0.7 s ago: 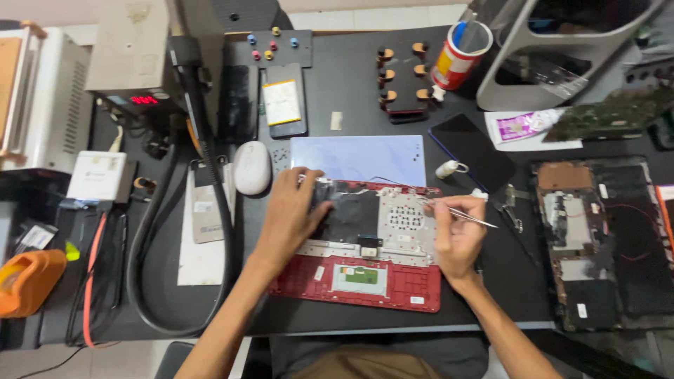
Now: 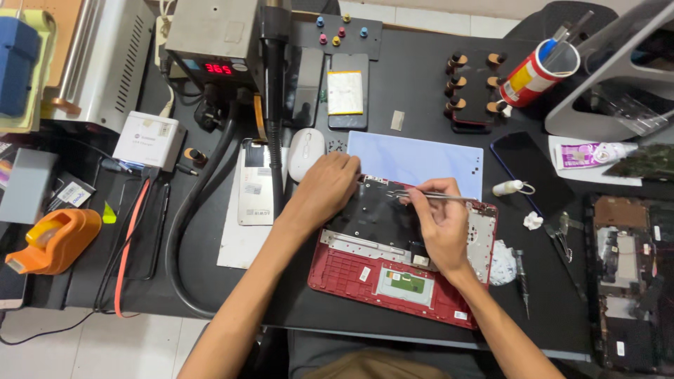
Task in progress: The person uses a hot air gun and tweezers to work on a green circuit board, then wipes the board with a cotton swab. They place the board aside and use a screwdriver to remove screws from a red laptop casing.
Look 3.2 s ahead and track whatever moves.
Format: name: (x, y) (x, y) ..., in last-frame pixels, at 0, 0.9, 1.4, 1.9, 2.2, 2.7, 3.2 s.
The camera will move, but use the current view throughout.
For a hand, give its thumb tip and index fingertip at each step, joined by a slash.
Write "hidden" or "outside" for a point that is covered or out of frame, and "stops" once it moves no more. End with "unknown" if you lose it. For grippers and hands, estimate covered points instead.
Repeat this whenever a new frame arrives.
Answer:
metal tweezers: (434, 196) (408, 183) (415, 180) (481, 192) (575, 252) (507, 311) (509, 304)
left hand: (353, 179)/(353, 174) (362, 168)/(360, 166) (355, 167)/(349, 160) (340, 159)/(337, 156) (345, 193)/(340, 184) (341, 258)/(331, 241) (334, 262)/(330, 245)
right hand: (414, 195)/(420, 190) (388, 182)/(394, 180) (394, 177)/(400, 177) (483, 184)/(465, 191) (563, 248)/(539, 261) (489, 311)/(492, 298) (495, 307)/(494, 307)

